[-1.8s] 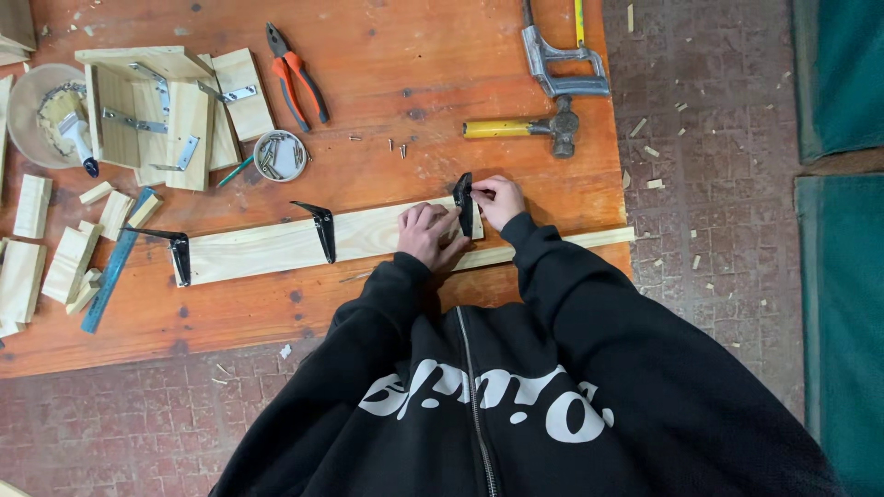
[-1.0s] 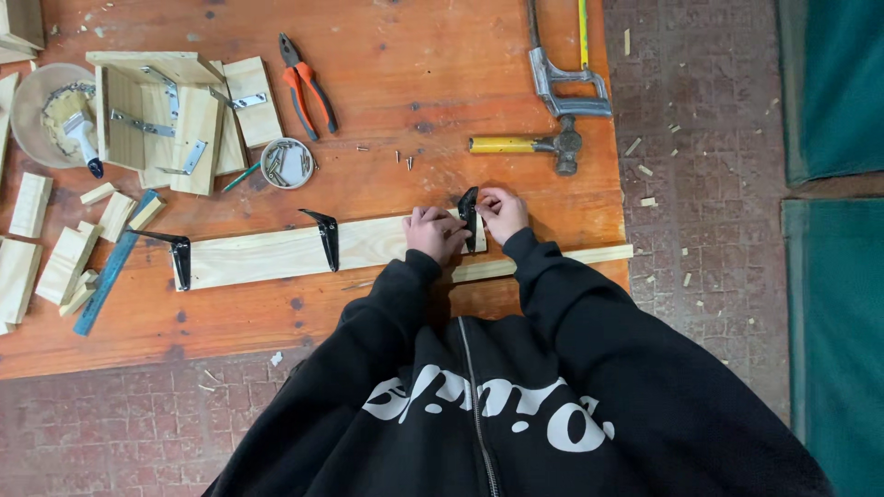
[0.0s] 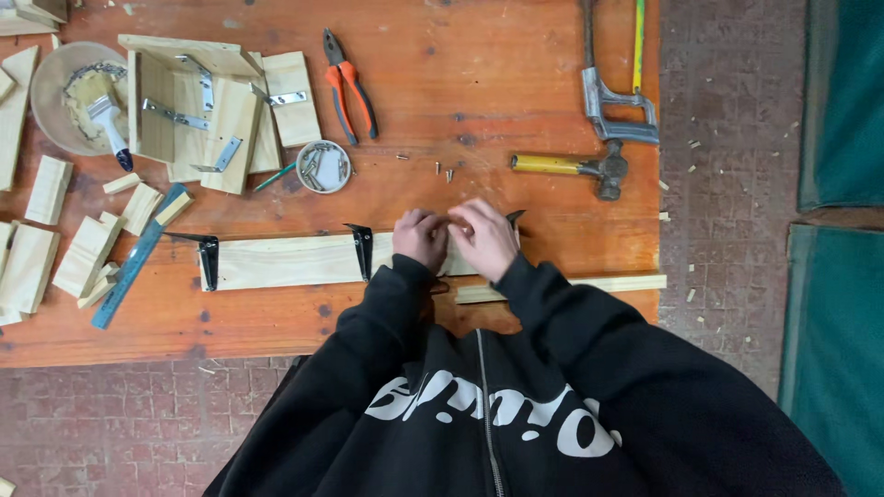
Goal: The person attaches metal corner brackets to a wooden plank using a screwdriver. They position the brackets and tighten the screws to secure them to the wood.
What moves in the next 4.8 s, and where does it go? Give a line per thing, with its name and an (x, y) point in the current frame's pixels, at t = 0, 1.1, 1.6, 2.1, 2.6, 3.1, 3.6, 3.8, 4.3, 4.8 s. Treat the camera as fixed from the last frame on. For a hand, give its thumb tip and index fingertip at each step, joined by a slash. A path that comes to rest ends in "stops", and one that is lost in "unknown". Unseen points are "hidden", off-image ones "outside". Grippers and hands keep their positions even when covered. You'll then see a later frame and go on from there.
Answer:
black metal corner bracket: (514, 221) (514, 221) (514, 221) (514, 221) (511, 239) stops
small metal screw: (437, 168) (437, 195) (498, 243) (518, 255) (523, 265) (512, 274) stops
left hand: (446, 224)/(448, 220) (443, 227)/(439, 222) (495, 250)/(494, 247) (513, 260)/(517, 259) (503, 264)/(505, 245) (506, 266)/(507, 243) stops
right hand: (453, 226)/(449, 214) (440, 209)/(432, 192) (501, 247)/(504, 232) (522, 257)/(524, 248) (528, 270)/(528, 262) (521, 277)/(518, 272) stops

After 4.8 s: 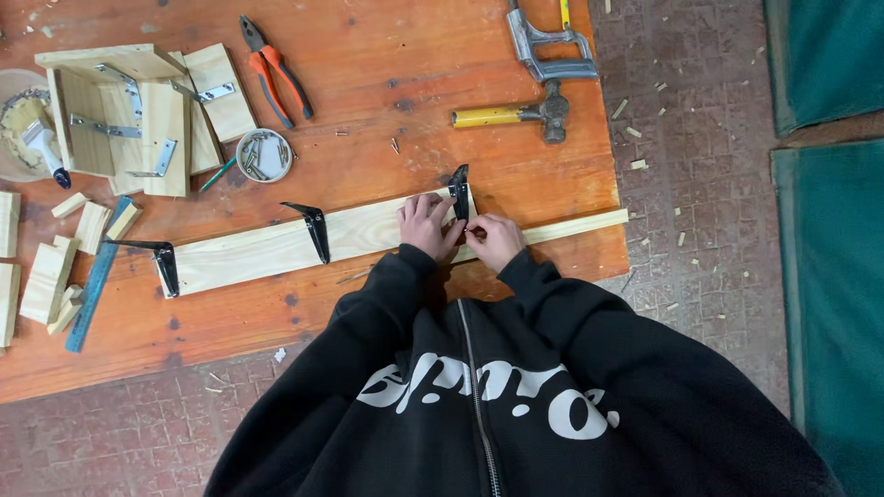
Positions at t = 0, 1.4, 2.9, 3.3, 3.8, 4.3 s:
small metal screw: (466, 229) (469, 202) (465, 200) (466, 200) (466, 200) (471, 187)
right hand: (467, 233)/(468, 229) (468, 205)/(466, 197) (467, 203)/(466, 195) (468, 203)/(466, 195) (467, 203)/(467, 195) (474, 190)/(474, 186)

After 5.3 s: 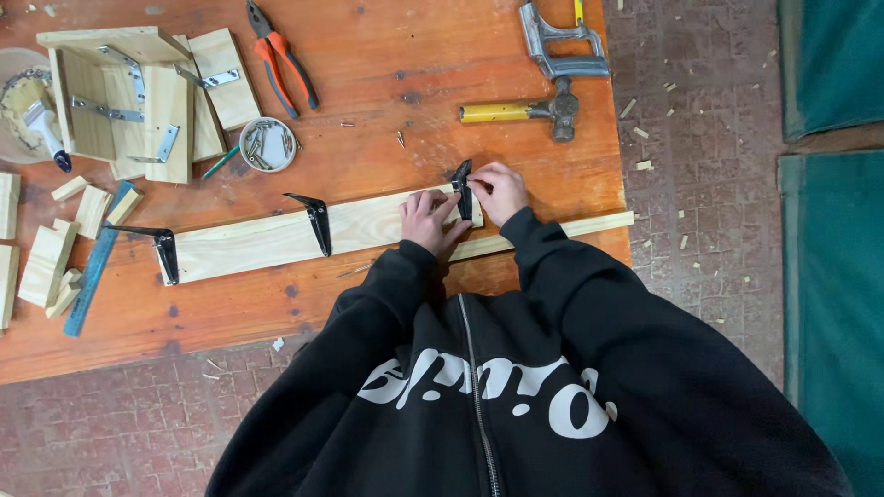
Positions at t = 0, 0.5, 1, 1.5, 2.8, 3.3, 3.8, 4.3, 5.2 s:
red-handled screwdriver: hidden hidden hidden hidden hidden hidden (384, 255) (355, 261) (429, 234)
left hand: (469, 223)/(459, 198) (470, 223)/(458, 197) (471, 224)/(457, 197) (469, 223)/(458, 196) (469, 222)/(458, 196) (456, 211)/(451, 191) (370, 228)/(366, 223) (338, 247)/(336, 245) (385, 243)/(389, 238)
right hand: (471, 184)/(469, 179) (470, 186)/(470, 177) (471, 184)/(466, 181) (470, 186)/(468, 184) (467, 186)/(474, 182) (476, 190)/(479, 205) (377, 217)/(378, 215) (377, 269)/(370, 257) (430, 238)/(432, 218)

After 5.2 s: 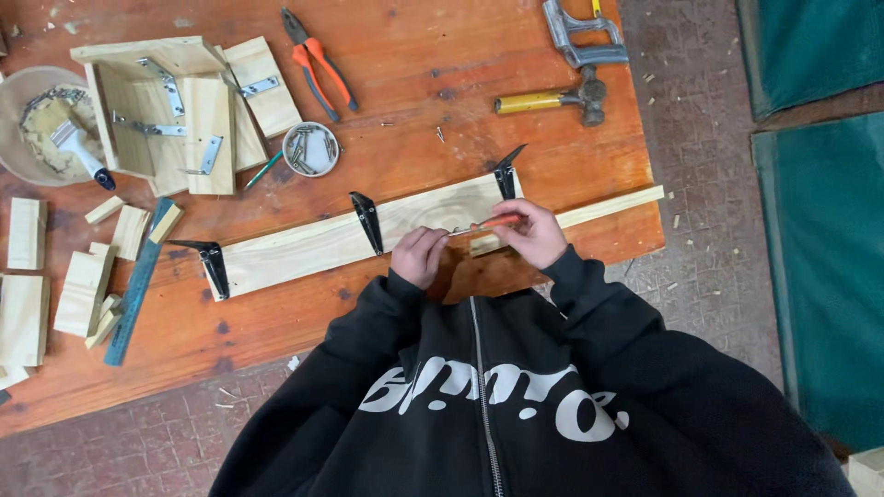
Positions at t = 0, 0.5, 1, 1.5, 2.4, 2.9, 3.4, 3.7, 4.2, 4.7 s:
red-handled screwdriver: (489, 225) (550, 196) (569, 149) (566, 151) (555, 152) (550, 153) (530, 168) stops
left hand: (446, 238)/(449, 233) (486, 224)/(485, 219) (510, 186)/(504, 181) stops
right hand: (492, 229)/(493, 209) (555, 193)/(557, 184) (565, 148)/(570, 139) (560, 153)/(565, 144) (547, 153)/(553, 144) (543, 154)/(560, 147) (528, 173)/(533, 162) (531, 163)/(548, 157) (531, 162)/(540, 156) (533, 168)/(536, 156)

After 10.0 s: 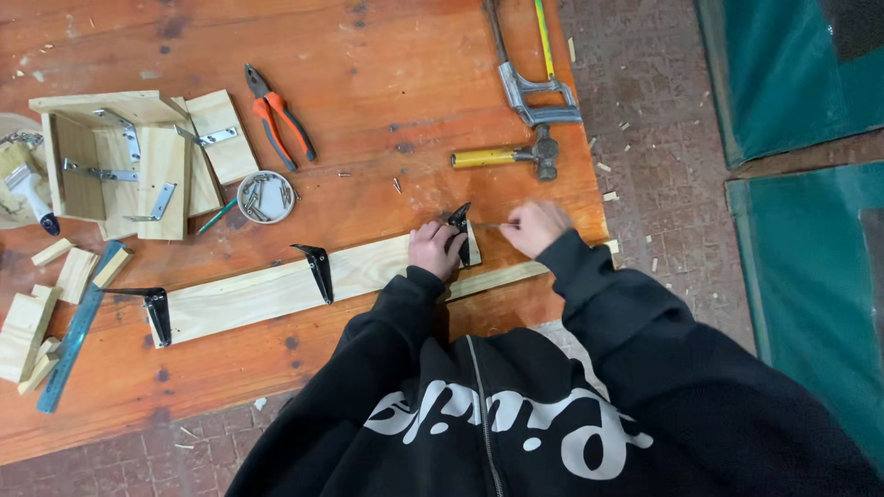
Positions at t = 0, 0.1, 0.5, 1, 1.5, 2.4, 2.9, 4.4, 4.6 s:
red-handled screwdriver: (504, 225) (519, 223) (490, 221) (487, 223) (482, 218) (471, 208) stops
small metal screw: (396, 184) (396, 184) (396, 184) (396, 184) (396, 184) (385, 186) (385, 196) (452, 225) (450, 226)
left hand: (466, 234)/(456, 233) (465, 234)/(455, 233) (462, 237)/(455, 234) (409, 251)/(405, 252) (398, 248)/(389, 262) (383, 242)/(375, 266) (402, 246)/(391, 259) (454, 254)/(439, 235) (454, 255)/(440, 236)
right hand: (505, 230)/(513, 231) (513, 226)/(520, 222) (488, 230)/(499, 225) (481, 212)/(490, 202) (432, 209)/(435, 207) (391, 200)/(386, 198) (394, 204)/(387, 202) (457, 231)/(452, 228) (456, 231)/(449, 228)

